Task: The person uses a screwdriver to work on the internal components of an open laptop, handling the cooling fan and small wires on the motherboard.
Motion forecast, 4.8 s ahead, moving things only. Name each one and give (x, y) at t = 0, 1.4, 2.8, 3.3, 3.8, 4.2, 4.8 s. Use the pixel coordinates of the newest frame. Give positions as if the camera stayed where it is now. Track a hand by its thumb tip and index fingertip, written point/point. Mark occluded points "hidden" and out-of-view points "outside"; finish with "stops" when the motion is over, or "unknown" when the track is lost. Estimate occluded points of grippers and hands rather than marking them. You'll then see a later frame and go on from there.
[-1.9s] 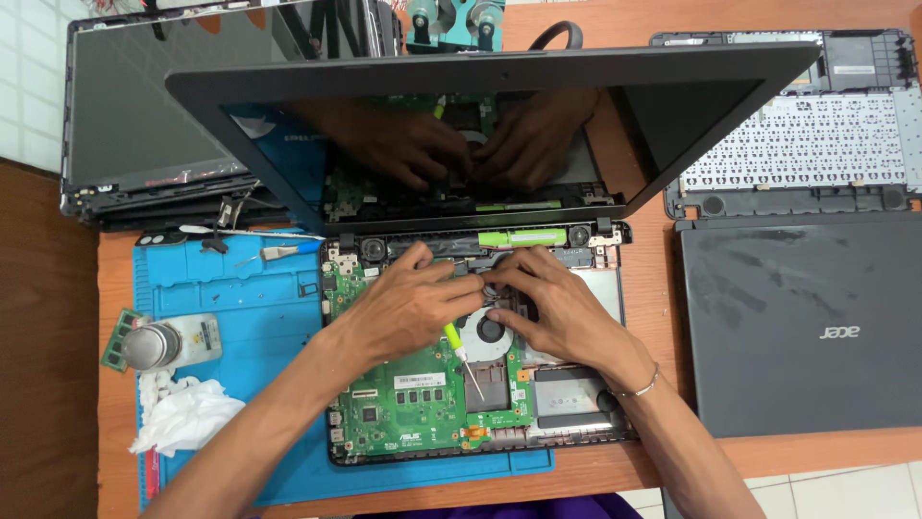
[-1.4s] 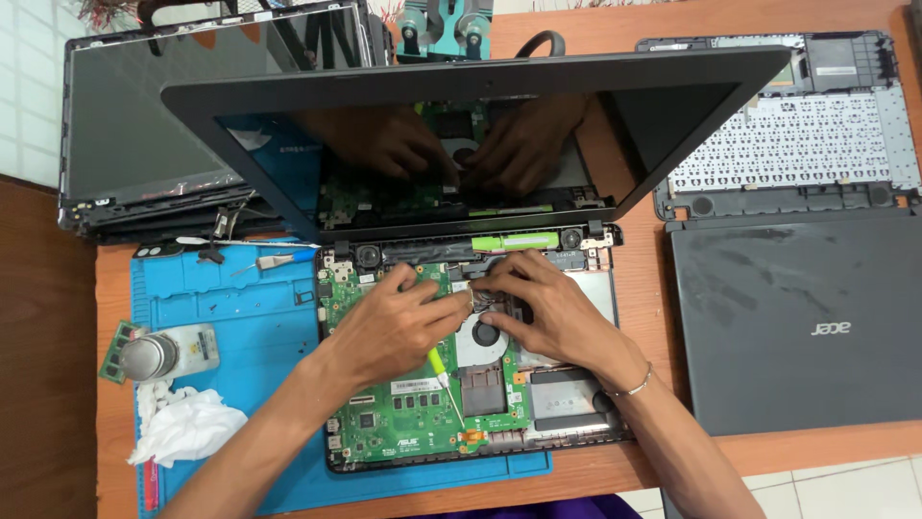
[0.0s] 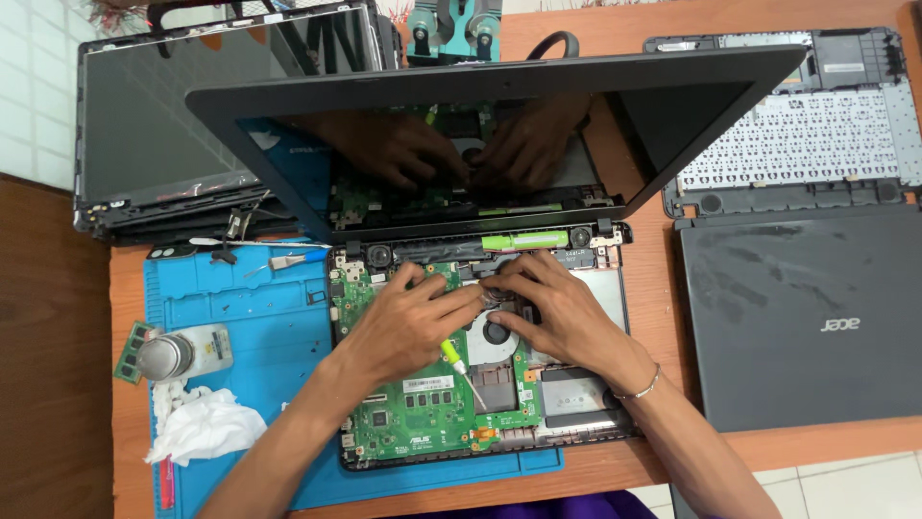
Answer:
green-handled screwdriver: (457, 360) (454, 359) (484, 350) (475, 349) (454, 345) (449, 339) (449, 325)
left hand: (437, 321)/(471, 303) (430, 325)/(477, 302) (474, 313)/(485, 303) (463, 310)/(476, 297) (452, 321)/(463, 308) (445, 323)/(460, 306) (447, 317)/(453, 295)
right hand: (493, 323)/(487, 282) (506, 327)/(503, 309) (530, 322)/(523, 308) (528, 310)/(518, 288) (520, 307)/(518, 289) (512, 322)/(482, 287) (496, 324)/(479, 283)

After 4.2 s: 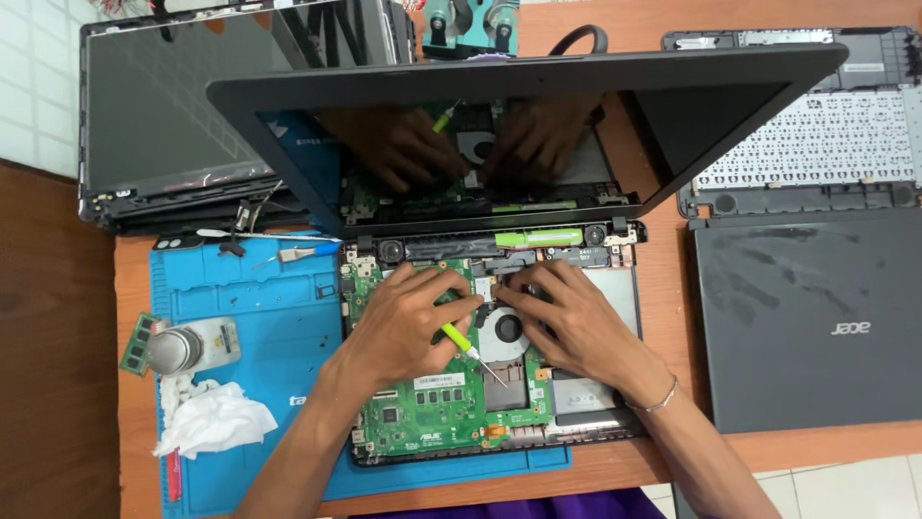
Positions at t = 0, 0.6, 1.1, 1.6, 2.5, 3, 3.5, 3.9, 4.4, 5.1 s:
green-handled screwdriver: (462, 342) (463, 327) (476, 330) (479, 325) (482, 323) (467, 332) (290, 353) (261, 397) (265, 413) (263, 398)
left hand: (459, 326)/(474, 308) (461, 319)/(467, 297) (452, 312)/(467, 306) (461, 302)/(467, 300) (455, 316)/(484, 294) (457, 339)/(466, 308) (285, 368)/(282, 354) (254, 413)/(247, 399) (256, 426)/(255, 413) (254, 416)/(252, 400)
right hand: (526, 325)/(497, 290) (510, 327)/(494, 285) (510, 327)/(498, 291) (509, 331)/(497, 292) (510, 330)/(501, 291) (507, 331)/(500, 292) (491, 335)/(478, 296) (393, 358)/(379, 330) (348, 373)/(332, 351) (325, 349)/(322, 339)

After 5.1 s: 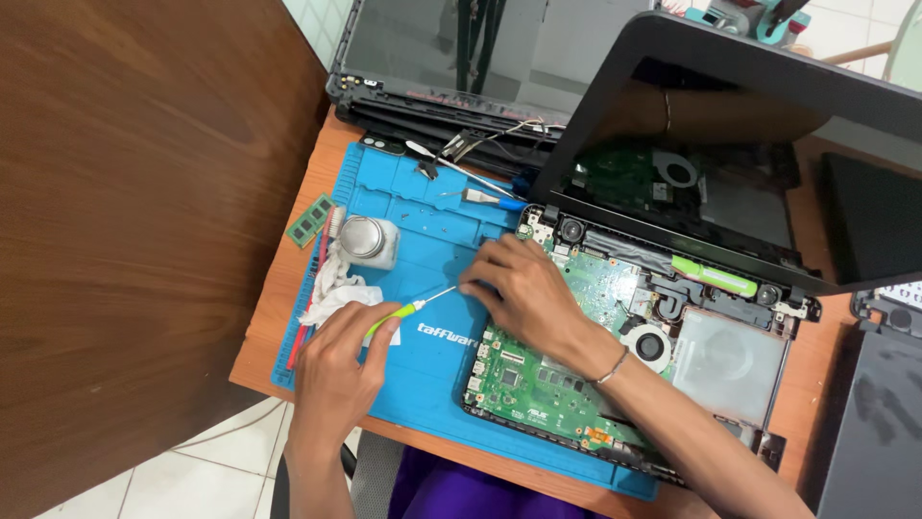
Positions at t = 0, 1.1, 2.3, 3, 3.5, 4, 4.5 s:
green-handled screwdriver: (405, 311) (406, 259) (509, 294) (601, 308) (651, 313) (650, 316) (659, 317)
left hand: (393, 324)/(394, 309) (401, 271)/(396, 260) (492, 298)/(491, 287) (581, 318)/(590, 304) (642, 322)/(630, 314) (620, 323)/(620, 322) (633, 321)/(631, 321)
right hand: (468, 293)/(469, 284) (473, 261)/(453, 237) (559, 285)/(553, 272) (629, 320)/(622, 306) (666, 328)/(661, 299) (673, 334)/(654, 311) (678, 339)/(654, 311)

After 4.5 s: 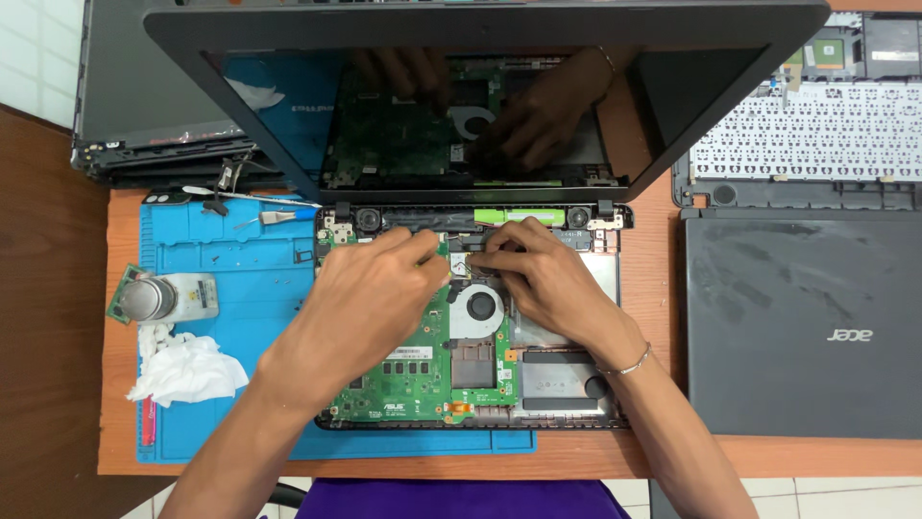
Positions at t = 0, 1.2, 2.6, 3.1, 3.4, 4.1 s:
green-handled screwdriver: (447, 271) hidden hidden hidden hidden (341, 296)
left hand: (422, 284)/(420, 284) (440, 290)/(450, 268) (442, 278)/(428, 281) (427, 288)/(423, 275) (446, 292)/(450, 269) (325, 313)/(316, 303)
right hand: (508, 278)/(473, 261) (508, 283)/(489, 265) (508, 282)/(488, 261) (506, 280)/(485, 260) (503, 281)/(488, 264) (457, 299)/(447, 266)

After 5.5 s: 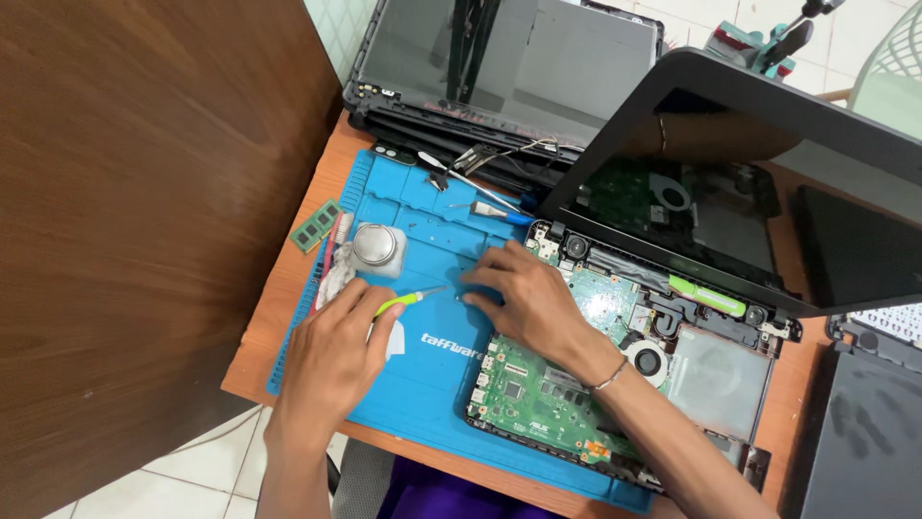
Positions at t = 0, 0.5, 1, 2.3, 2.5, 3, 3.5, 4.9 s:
green-handled screwdriver: (408, 298) (429, 287) (495, 305) (642, 330) (658, 335) (661, 337) (656, 330) (674, 336)
left hand: (395, 309)/(387, 306) (420, 299)/(415, 292) (477, 319)/(473, 304) (606, 331)/(608, 328) (635, 336)/(629, 332) (657, 346)/(631, 337) (646, 334)/(629, 330) (645, 337)/(650, 333)
right hand: (473, 302)/(468, 284) (515, 280)/(508, 257) (539, 313)/(538, 289) (647, 345)/(653, 334) (650, 348)/(658, 337) (670, 349)/(657, 326) (673, 350)/(652, 325) (657, 349)/(659, 335)

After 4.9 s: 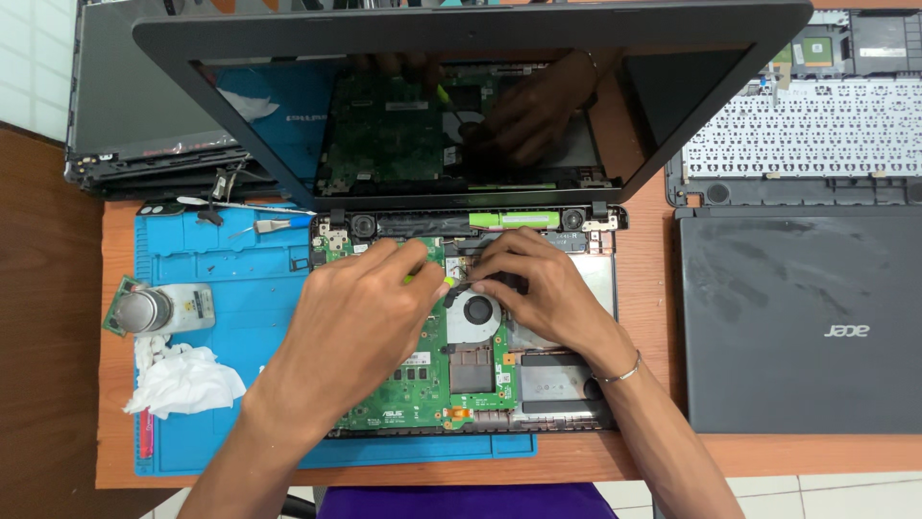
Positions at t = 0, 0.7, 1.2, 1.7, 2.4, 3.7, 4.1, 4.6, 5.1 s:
left hand: (418, 295)/(420, 290) (430, 296)/(418, 292) (435, 298)/(416, 295) (435, 309)/(411, 300) (430, 303)/(411, 305) (425, 297)/(435, 288) (414, 310)/(434, 287) (427, 291)/(428, 279) (435, 297)/(442, 277)
right hand: (475, 292)/(473, 277) (477, 288)/(476, 273) (478, 285)/(477, 273) (486, 282)/(489, 271) (476, 298)/(471, 259) (475, 304)/(469, 270) (478, 302)/(474, 268) stops

